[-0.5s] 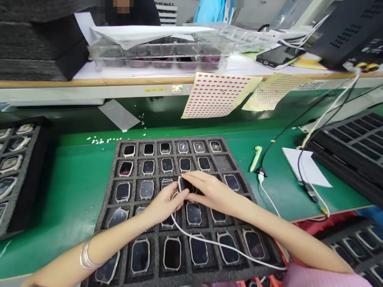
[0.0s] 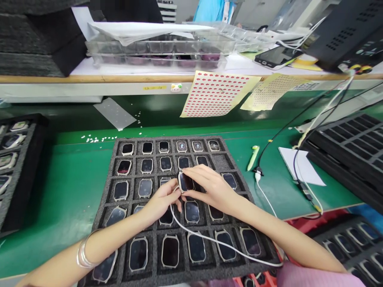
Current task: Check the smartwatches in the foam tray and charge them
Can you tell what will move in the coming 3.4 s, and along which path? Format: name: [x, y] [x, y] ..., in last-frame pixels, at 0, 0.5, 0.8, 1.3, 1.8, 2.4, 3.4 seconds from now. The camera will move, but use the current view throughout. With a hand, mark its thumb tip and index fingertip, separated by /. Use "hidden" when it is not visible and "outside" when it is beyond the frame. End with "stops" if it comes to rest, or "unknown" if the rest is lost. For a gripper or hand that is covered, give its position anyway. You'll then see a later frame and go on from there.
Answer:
black charging puck with white cable: hidden hidden hidden hidden [188, 185] [179, 181] hidden
silver smartwatch: [186, 182] [183, 190] [184, 193] [190, 191] [225, 160] [217, 159] [217, 159]
silver smartwatch: [202, 162] [202, 162] [202, 162] [202, 162] [202, 162] [189, 178] [185, 192]
left hand: [187, 188]/[189, 188] [192, 195]/[187, 196] [192, 198]/[184, 200] [191, 197]/[192, 191] [194, 194]/[193, 190] [191, 200]/[191, 188] [191, 197]/[186, 200]
right hand: [186, 192]/[182, 173] [184, 202]/[178, 186] [184, 204]/[178, 187] [190, 205]/[185, 185] [219, 164]/[213, 155] [190, 187]/[183, 172] [184, 204]/[178, 184]

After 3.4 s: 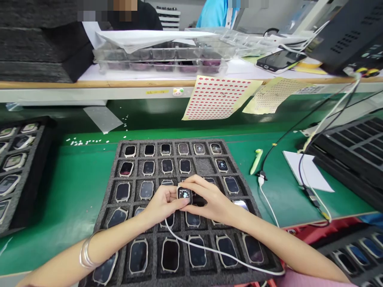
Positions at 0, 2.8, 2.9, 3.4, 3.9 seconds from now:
silver smartwatch: [185, 195] hidden [198, 163] stops
silver smartwatch: [185, 166] [173, 176] [170, 183] [168, 189] [169, 192]
left hand: [191, 200]/[186, 203] [172, 199]/[170, 193] [173, 203]/[176, 186] [174, 191]/[175, 189] [174, 197]/[176, 192]
right hand: [184, 207]/[178, 187] [171, 180]/[165, 166] [174, 190]/[164, 177] [169, 197]/[161, 182] [168, 203]/[163, 183]

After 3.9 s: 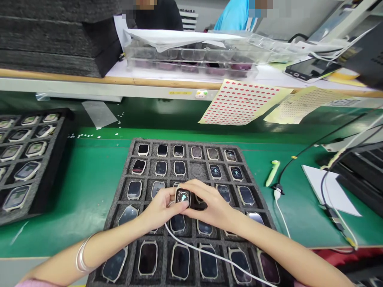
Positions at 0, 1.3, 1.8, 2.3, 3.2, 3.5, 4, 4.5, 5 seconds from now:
black charging puck with white cable: hidden hidden hidden hidden hidden hidden hidden [156, 191] [149, 184]
silver smartwatch: [183, 198] hidden hidden [199, 167] stops
silver smartwatch: [180, 168] hidden hidden [175, 180] [179, 192] [179, 192] [179, 191] [177, 166] [174, 167]

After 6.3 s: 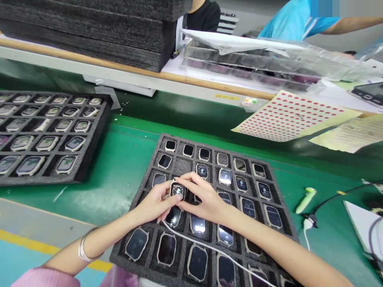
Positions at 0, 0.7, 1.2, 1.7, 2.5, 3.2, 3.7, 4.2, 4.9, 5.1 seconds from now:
black charging puck with white cable: hidden hidden [172, 185] [161, 191] hidden hidden hidden hidden [152, 188] [147, 200]
silver smartwatch: [177, 191] [178, 191] [185, 166] [184, 165] stops
silver smartwatch: [165, 161] [165, 161] [165, 161] [164, 160] [156, 189] [155, 194] [156, 194] [156, 193] [161, 158] [163, 161]
left hand: [183, 195]/[182, 193] [183, 196]/[182, 192] [181, 197]/[182, 185] [168, 199]/[166, 197] [163, 192]/[163, 193] [163, 197]/[163, 194] [162, 196]/[164, 192] [161, 196]/[165, 190] [155, 192]/[162, 190] [148, 201]/[154, 205]
right hand: [179, 199]/[173, 180] [178, 200]/[173, 180] [183, 175]/[181, 160] [165, 166]/[166, 159] [158, 198]/[150, 184] [157, 203]/[150, 187] [158, 204]/[152, 189] [158, 202]/[152, 188] [160, 165]/[161, 153] [163, 166]/[160, 159]

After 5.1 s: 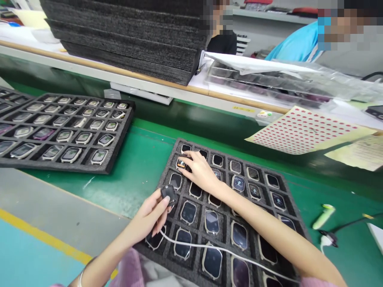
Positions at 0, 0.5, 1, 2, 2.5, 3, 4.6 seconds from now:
silver smartwatch: [175, 180] [179, 177] [175, 199] [176, 204] [176, 205] [180, 176] [174, 181]
silver smartwatch: [196, 190] [196, 190] [196, 190] [196, 190] [196, 190] hidden [195, 226]
left hand: [171, 196]/[175, 202] [179, 212]/[176, 201] [184, 202]/[184, 197] [182, 206]/[185, 196] [181, 207]/[184, 199] [185, 216]/[181, 198] [207, 233]/[201, 223]
right hand: [181, 168]/[178, 161] [175, 186]/[175, 175] [177, 212]/[171, 195] [178, 216]/[172, 198] [178, 213]/[172, 197] [174, 189]/[175, 174] [195, 248]/[188, 216]

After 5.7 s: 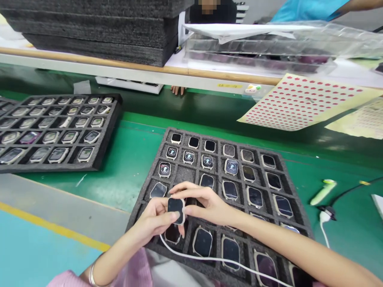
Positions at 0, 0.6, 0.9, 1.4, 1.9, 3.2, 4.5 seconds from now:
silver smartwatch: [175, 210] [178, 203] [179, 200] [179, 205] [179, 206] [184, 202] [179, 205]
left hand: [180, 212]/[179, 216] [184, 206]/[184, 207] [183, 203]/[176, 201] [181, 207]/[175, 206] [181, 207]/[174, 206] [190, 221]/[184, 199] [187, 209]/[182, 206]
right hand: [184, 210]/[171, 199] [182, 220]/[171, 190] [181, 213]/[172, 189] [181, 218]/[171, 196] [182, 220]/[170, 196] [188, 211]/[179, 193] [182, 214]/[172, 192]

